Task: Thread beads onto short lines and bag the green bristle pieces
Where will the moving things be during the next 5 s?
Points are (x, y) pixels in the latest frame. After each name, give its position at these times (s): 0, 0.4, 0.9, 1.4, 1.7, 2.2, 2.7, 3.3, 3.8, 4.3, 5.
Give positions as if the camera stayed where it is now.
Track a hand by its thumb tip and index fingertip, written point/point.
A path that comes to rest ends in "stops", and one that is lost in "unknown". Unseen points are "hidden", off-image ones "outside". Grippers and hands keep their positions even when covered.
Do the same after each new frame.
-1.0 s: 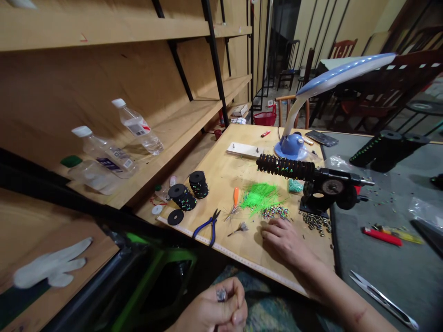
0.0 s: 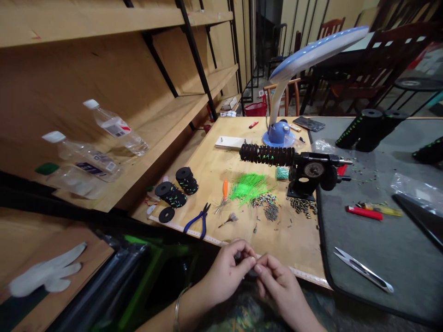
white-stemmed bead threader: (242, 261) (256, 272) (259, 274) hidden hidden hidden (254, 274) (253, 275) (253, 276) (255, 274) (252, 277)
left hand: (258, 262)/(255, 261) (264, 265)/(256, 263) (269, 264)/(259, 268) (269, 268)/(257, 271) (266, 268)/(259, 271) (273, 270)/(262, 275) (265, 270)/(255, 275) (264, 272)/(254, 277) (266, 275)/(255, 279) (263, 270)/(255, 276) (269, 277)/(259, 279)
right hand: (257, 263)/(259, 277) (269, 259)/(267, 271) (267, 263)/(265, 273) (264, 264)/(261, 272) (265, 263)/(263, 270) (269, 266)/(265, 274) (268, 271)/(267, 286) (263, 275)/(262, 289) (263, 272)/(259, 275) (264, 269)/(264, 280) (271, 263)/(268, 272)

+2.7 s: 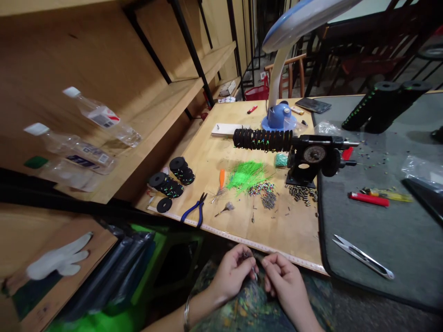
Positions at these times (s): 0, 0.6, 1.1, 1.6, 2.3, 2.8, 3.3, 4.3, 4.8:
white-stemmed bead threader: (250, 260) (249, 262) (249, 262) (250, 260) (248, 263) (249, 260) (250, 262) (231, 234) (242, 253)
left hand: (260, 257)/(251, 261) (259, 258)/(250, 262) (261, 261)/(251, 264) (258, 257)/(251, 262) (264, 264)/(255, 264) (259, 254)/(253, 261) (265, 265)/(258, 264) (243, 230)/(239, 233) (258, 251)/(256, 252)
right hand: (263, 258)/(263, 271) (258, 261)/(258, 274) (258, 259)/(256, 260) (260, 256)/(260, 266) (267, 251)/(265, 258) (267, 252)/(266, 261) (266, 251)/(265, 260) (265, 257)/(267, 268) (264, 257)/(264, 268)

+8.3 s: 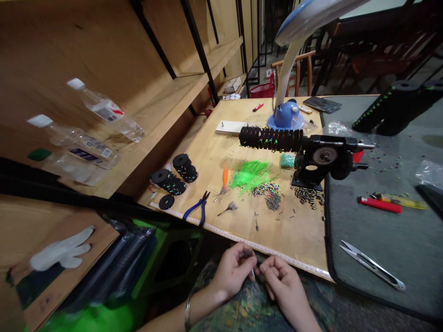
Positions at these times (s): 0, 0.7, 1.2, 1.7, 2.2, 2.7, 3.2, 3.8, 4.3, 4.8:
white-stemmed bead threader: (250, 260) (247, 264) (248, 265) (247, 265) (245, 260) (226, 231) (239, 244) hidden hidden (203, 186)
left hand: (263, 259)/(254, 260) (261, 264)/(255, 265) (262, 268)/(256, 268) (263, 268)/(258, 268) (255, 261)/(257, 259) (236, 231)/(236, 236) (256, 249)/(253, 248) (247, 243)/(250, 248) (199, 188)/(203, 183) (226, 214)/(233, 207)
right hand: (261, 261)/(263, 274) (262, 258)/(262, 269) (267, 255)/(265, 263) (268, 256)/(268, 264) (258, 262)/(257, 268) (259, 260)/(265, 270) (260, 253)/(262, 266) (249, 242)/(245, 238) (256, 234)/(258, 244) (264, 233)/(264, 242)

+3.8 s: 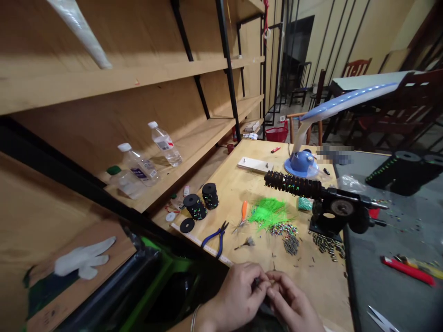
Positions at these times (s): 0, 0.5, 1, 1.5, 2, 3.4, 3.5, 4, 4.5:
dark-stemmed threader with gray bead tuft: (247, 243) (247, 243) (250, 242) (264, 269) (270, 285) (261, 285) (261, 286) (261, 290) (265, 299)
left hand: (266, 287)/(269, 293) (219, 217)/(223, 213) (242, 250)/(249, 243) (269, 278)/(261, 278) (277, 295)/(266, 297) (276, 292)/(268, 299) (276, 292)/(267, 298) (272, 293)/(267, 299) (271, 301)/(270, 309)
right hand: (269, 286)/(262, 282) (276, 278)/(275, 292) (283, 278)/(281, 291) (282, 280)/(279, 293) (279, 285)/(274, 294) (279, 300)/(277, 317) (278, 300)/(276, 317) (276, 299)/(276, 316) (279, 296)/(274, 306)

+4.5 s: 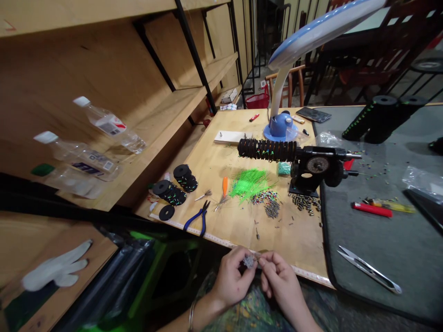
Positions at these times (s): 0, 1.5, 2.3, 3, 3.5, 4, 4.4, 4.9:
dark-stemmed threader with gray bead tuft: (248, 262) (205, 259) (206, 255) (232, 220) (236, 216) stops
silver thread snips: (370, 270) (370, 270) (370, 270) (370, 270) (370, 270) (382, 279) (365, 256) (300, 263)
left hand: (255, 261)/(254, 268) (228, 268)/(224, 271) (231, 263)/(225, 267) (235, 224)/(236, 226) (276, 246)/(273, 243) (283, 244)/(275, 249) (285, 248)/(277, 253) (280, 249)/(280, 258)
right hand: (261, 256)/(259, 264) (242, 258)/(242, 264) (268, 238)/(259, 230) (272, 242)/(271, 249) (276, 247)/(271, 253) (334, 263)/(333, 251) (367, 265)/(365, 261) (304, 271)/(300, 276)

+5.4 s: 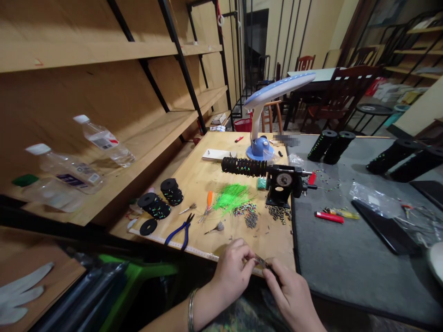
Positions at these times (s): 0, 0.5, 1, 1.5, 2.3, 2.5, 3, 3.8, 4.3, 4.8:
silver thread snips: (267, 266) (268, 266) (310, 249) (305, 248) stops
left hand: (250, 258)/(254, 265) (254, 259)/(255, 267) (252, 253)/(249, 261) (226, 247)/(224, 257) (203, 287)/(212, 277) (199, 285)/(208, 277) (199, 279)/(206, 271) (210, 286)/(211, 260) stops
right hand: (265, 271)/(264, 275) (266, 269)/(266, 278) (299, 258)/(304, 245) (229, 254)/(234, 264) (215, 254)/(220, 264) (212, 253)/(215, 262) (211, 253)/(211, 260) (225, 257)/(227, 264) (243, 260)/(244, 268) (246, 262)/(251, 271)

